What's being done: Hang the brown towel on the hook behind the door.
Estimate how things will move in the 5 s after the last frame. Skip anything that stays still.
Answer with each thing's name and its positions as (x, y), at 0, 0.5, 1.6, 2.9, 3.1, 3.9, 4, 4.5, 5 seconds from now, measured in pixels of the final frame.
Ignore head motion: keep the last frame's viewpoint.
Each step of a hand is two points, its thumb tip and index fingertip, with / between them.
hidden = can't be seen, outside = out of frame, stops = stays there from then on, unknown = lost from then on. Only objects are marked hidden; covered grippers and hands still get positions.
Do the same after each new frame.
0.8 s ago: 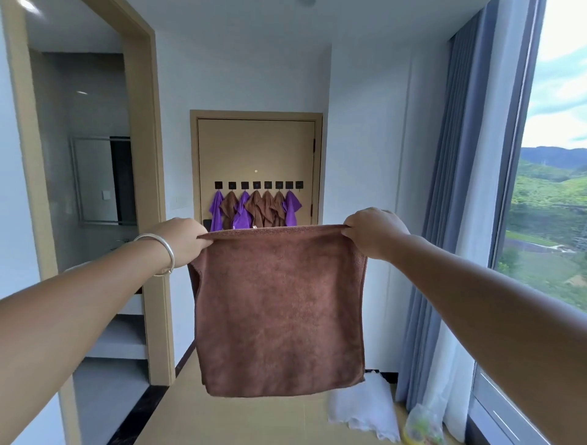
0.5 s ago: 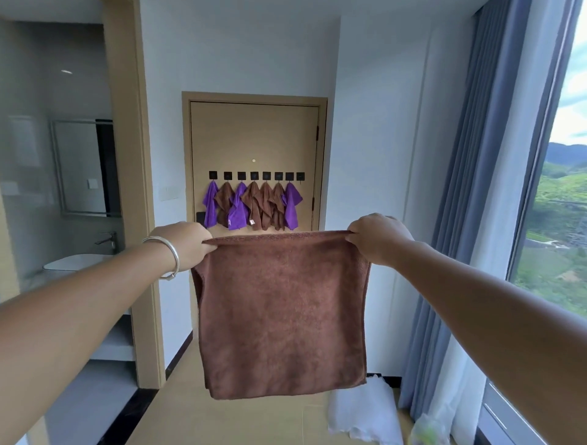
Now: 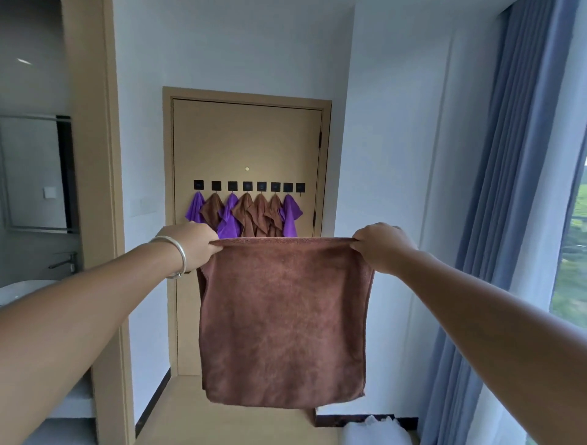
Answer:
brown towel: (284, 322) (276, 294) (285, 238) (299, 213) (298, 212) (299, 220) stops
left hand: (222, 238)/(206, 254) (230, 237)/(221, 247) (260, 213)/(256, 217) (284, 195)/(293, 190) (287, 193)/(290, 191) (295, 208)/(296, 207) stops
right hand: (357, 237)/(354, 246) (322, 235)/(322, 240) (312, 208)/(314, 213) (313, 192)/(311, 191) (309, 191)/(310, 194) (303, 211)/(300, 209) (303, 211)/(300, 209) (304, 211)/(304, 206) (307, 212)/(307, 206)

